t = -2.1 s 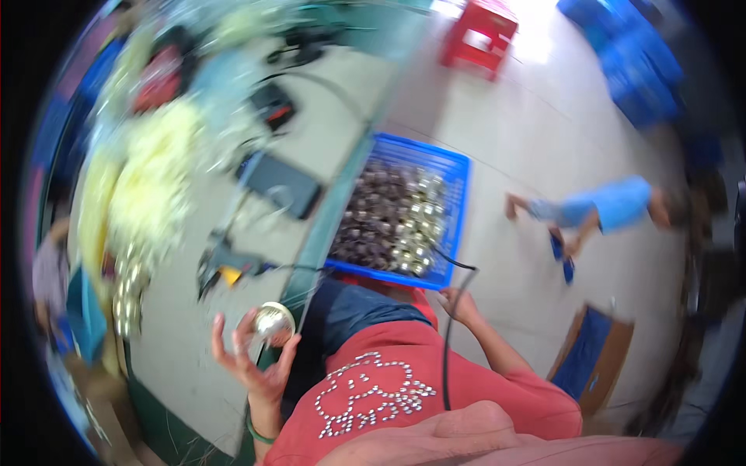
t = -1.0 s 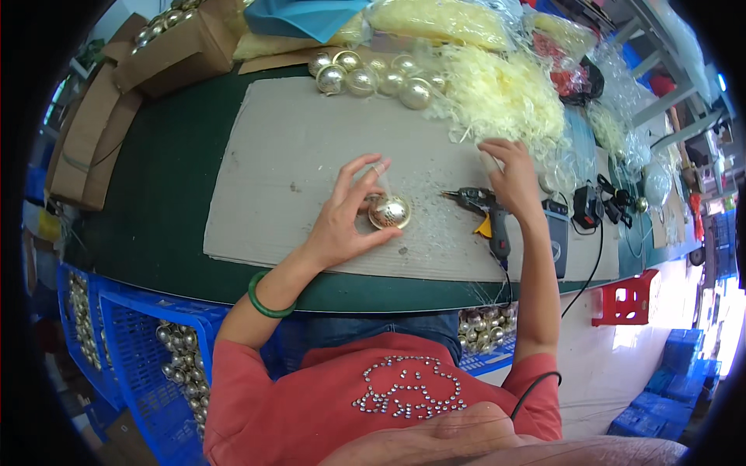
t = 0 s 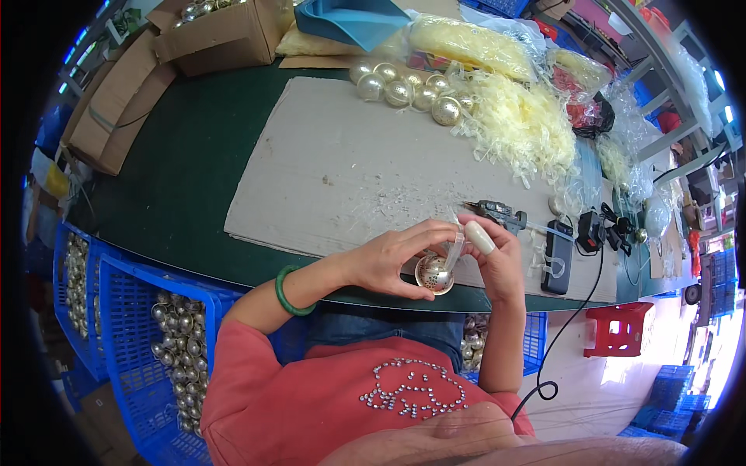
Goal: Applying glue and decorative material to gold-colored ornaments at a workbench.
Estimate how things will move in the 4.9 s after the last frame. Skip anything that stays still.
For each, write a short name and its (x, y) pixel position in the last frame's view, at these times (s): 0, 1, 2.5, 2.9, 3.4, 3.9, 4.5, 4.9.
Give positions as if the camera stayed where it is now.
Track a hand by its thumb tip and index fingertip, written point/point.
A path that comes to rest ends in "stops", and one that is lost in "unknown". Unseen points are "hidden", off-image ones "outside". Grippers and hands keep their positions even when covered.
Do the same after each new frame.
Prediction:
gold ball ornament: (445, 111) (445, 111) (459, 116) (480, 161) (487, 259) (489, 249) (450, 252) (443, 250)
hot glue gun: (499, 214) (499, 214) (499, 214) (499, 214) (499, 214) (499, 214) (501, 218) (502, 242)
left hand: (430, 298)/(460, 237) (436, 289)/(460, 224) (439, 120)/(450, 102) (479, 169)/(495, 153) (496, 246)/(489, 216) (445, 230)/(458, 229) (445, 268)/(468, 201) (445, 264)/(459, 195)
right hand: (468, 230)/(462, 216) (454, 283)/(461, 269) (470, 328)/(503, 299) (443, 313)/(463, 287) (476, 279)/(507, 232) (480, 264)/(502, 224) (489, 236)/(519, 221) (490, 269)/(525, 245)

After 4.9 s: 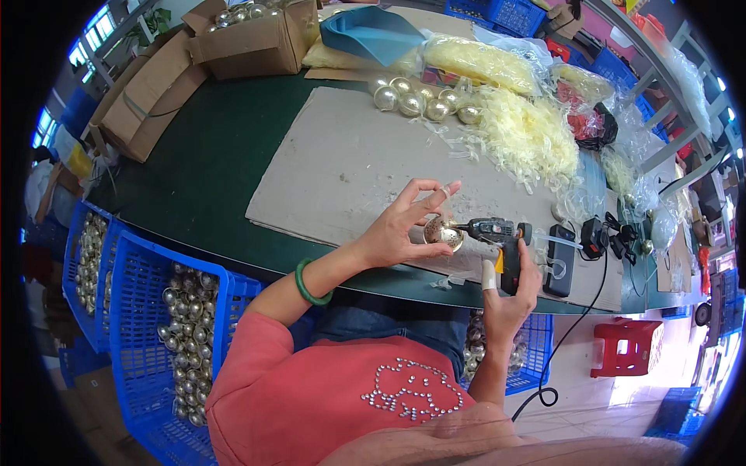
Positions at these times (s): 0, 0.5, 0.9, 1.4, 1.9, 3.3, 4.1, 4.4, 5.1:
gold ball ornament: (443, 234) (436, 237) (417, 241) (410, 315) (427, 317) (515, 352) hidden hidden hidden
left hand: (447, 255)/(459, 187) (446, 256)/(457, 190) (426, 262)/(435, 198) (411, 339)/(450, 288) (423, 337)/(454, 271) (419, 375)/(431, 334) (314, 460)/(333, 465) (352, 411)/(357, 385) (339, 285)/(332, 282)
right hand: (491, 264)/(524, 240) (492, 273)/(521, 247) (488, 268)/(511, 246) (465, 285)/(467, 279) (468, 286)/(474, 274) (507, 366)/(536, 346) (572, 207)/(580, 196) (568, 210)/(570, 200) (388, 252)/(381, 236)

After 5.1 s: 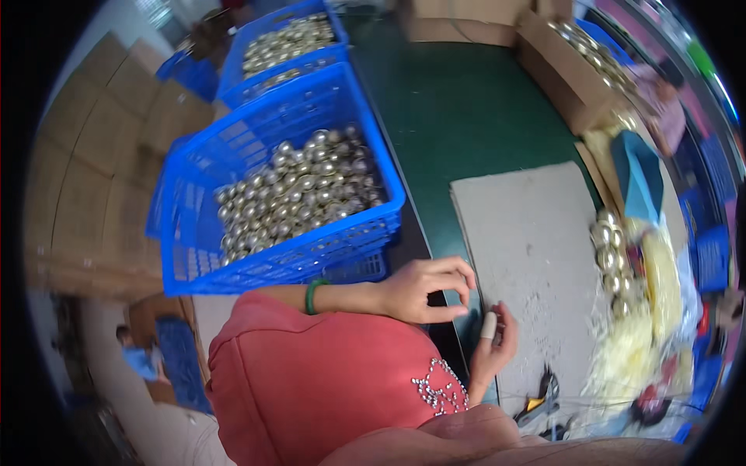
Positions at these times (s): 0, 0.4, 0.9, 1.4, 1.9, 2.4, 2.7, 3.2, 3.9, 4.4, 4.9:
light blue plastic dustpan: (638, 175) (638, 175) (641, 177) (628, 181) (577, 155) (496, 180) (496, 181) (498, 178) (213, 188) (255, 214) (273, 225)
left hand: (459, 312)/(458, 305) (428, 212)/(431, 195) (636, 151)/(625, 119) (628, 146)/(619, 132) (574, 113)/(569, 88) (489, 139)/(478, 119) (490, 137)/(479, 130) (491, 142)/(480, 133) (204, 169)/(189, 153) (242, 204)/(225, 190) (250, 213)/(246, 222)
right hand: (492, 320)/(501, 307) (472, 316)/(475, 308) (470, 322)/(478, 309) (471, 320)/(481, 310) (473, 320)/(482, 309) (470, 318)/(481, 308) (475, 317)/(483, 308) stops

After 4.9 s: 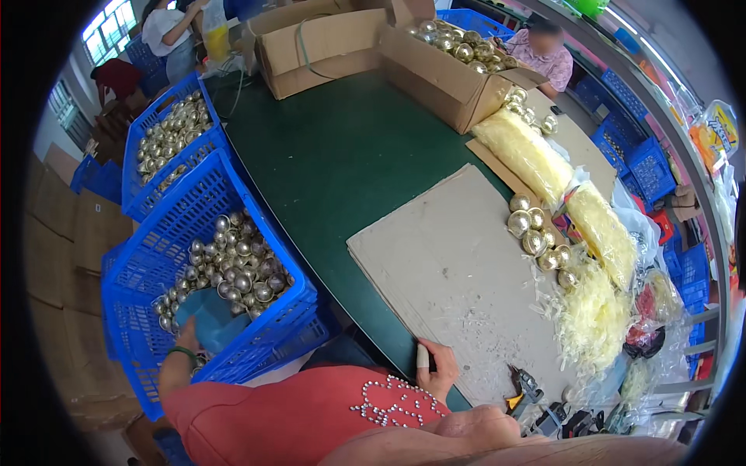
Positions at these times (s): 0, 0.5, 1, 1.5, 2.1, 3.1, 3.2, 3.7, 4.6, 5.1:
light blue plastic dustpan: (213, 319) (225, 288) (240, 276) (235, 270) (208, 275) (321, 189) (360, 197) (403, 121) (125, 282) (164, 300)
bunch of gold ball ornaments: hidden (234, 270) (243, 253) (237, 244) (209, 264) (341, 174) (383, 185) (452, 228) (444, 229) (444, 229)
gold ball ornament: hidden hidden hidden hidden hidden hidden hidden (427, 345) (463, 409) (463, 409)
left hand: (189, 315)/(189, 324) (206, 287)/(202, 298) (221, 270)/(224, 280) (212, 265)/(217, 270) (176, 280)/(187, 281) (282, 148)/(294, 157) (339, 156)/(341, 163) (439, 95)/(418, 46) (103, 266)/(88, 256) (159, 289)/(139, 273)
right hand: (422, 349)/(422, 341) (422, 349)/(423, 339) (423, 349)/(422, 342) (422, 346)/(421, 338) (425, 341)/(431, 326) (317, 406)/(316, 399) (325, 404)/(325, 398) (345, 401)/(351, 387) (346, 313)/(353, 285) (328, 314)/(339, 289)

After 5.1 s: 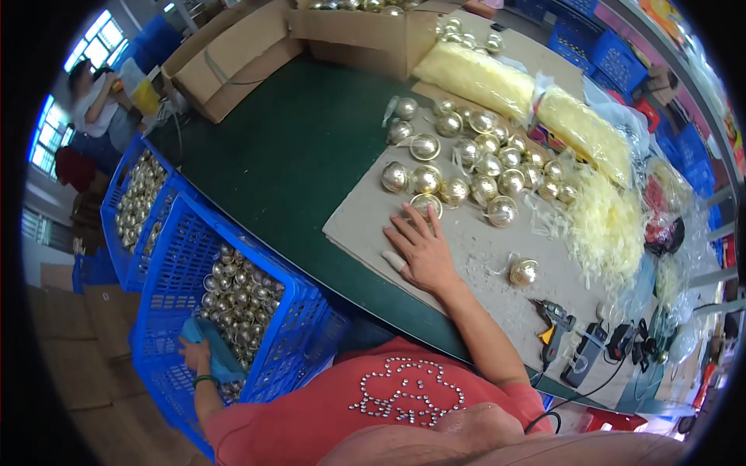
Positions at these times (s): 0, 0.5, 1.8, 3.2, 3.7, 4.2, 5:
light blue plastic dustpan: (213, 349) (218, 364) (270, 314) (190, 245) (326, 158) (358, 95) (469, 79)
bunch of gold ball ornaments: hidden hidden (278, 291) (185, 240) (344, 145) (432, 152) (445, 160)
gold ball ornament: hidden hidden hidden (246, 208) (275, 194) (321, 176) (321, 176)
left hand: (204, 341)/(178, 338) (212, 369)/(194, 383) (250, 310)/(255, 311) (153, 266)/(165, 257) (295, 130)/(300, 137) (361, 68)/(334, 38) (435, 43)/(435, 52)
right hand: (387, 253)/(386, 230) (406, 240)/(400, 224) (422, 243)/(403, 223) (400, 242)/(396, 227) (395, 251)/(391, 235) (398, 234)/(405, 203) (409, 233)/(408, 201)

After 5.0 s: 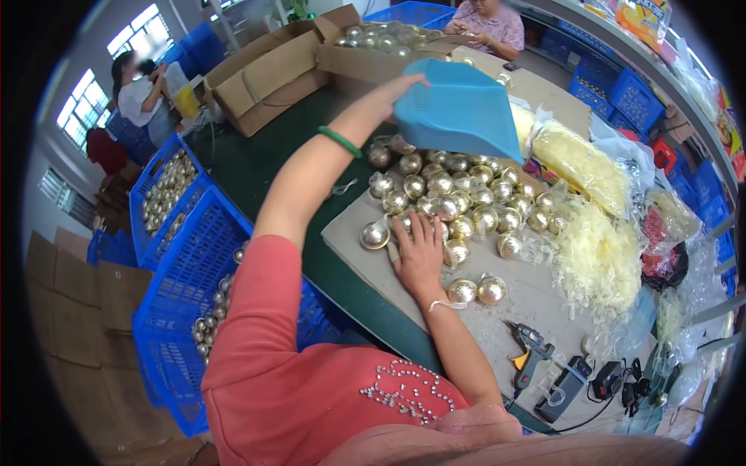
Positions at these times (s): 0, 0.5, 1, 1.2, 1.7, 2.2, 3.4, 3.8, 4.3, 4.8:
light blue plastic dustpan: (460, 110) (492, 101) stops
gold ball ornament: (491, 290) (491, 290) (490, 287) (492, 287) (492, 291) (524, 343) (494, 364) (507, 362) (512, 355) (512, 354)
gold ball ornament: (462, 291) (462, 291) (460, 291) (448, 305) (423, 334) (462, 289) stops
left hand: (426, 78)/(429, 85) (481, 81)/(460, 79) (486, 292)/(511, 265) (481, 301)/(507, 275) (490, 310)/(505, 275) (426, 387)/(453, 384) (462, 295)/(468, 258) (479, 351)/(479, 346) (491, 336)/(493, 342) (490, 324)/(490, 342)
right hand: (396, 249)/(395, 219) (396, 254)/(395, 222) (381, 252)/(385, 220) (383, 304)/(385, 278) (494, 322)/(503, 285) (506, 347)/(545, 336) (475, 369)/(519, 353) (486, 370)/(530, 352) (493, 363)/(532, 346) (497, 361)/(531, 344)

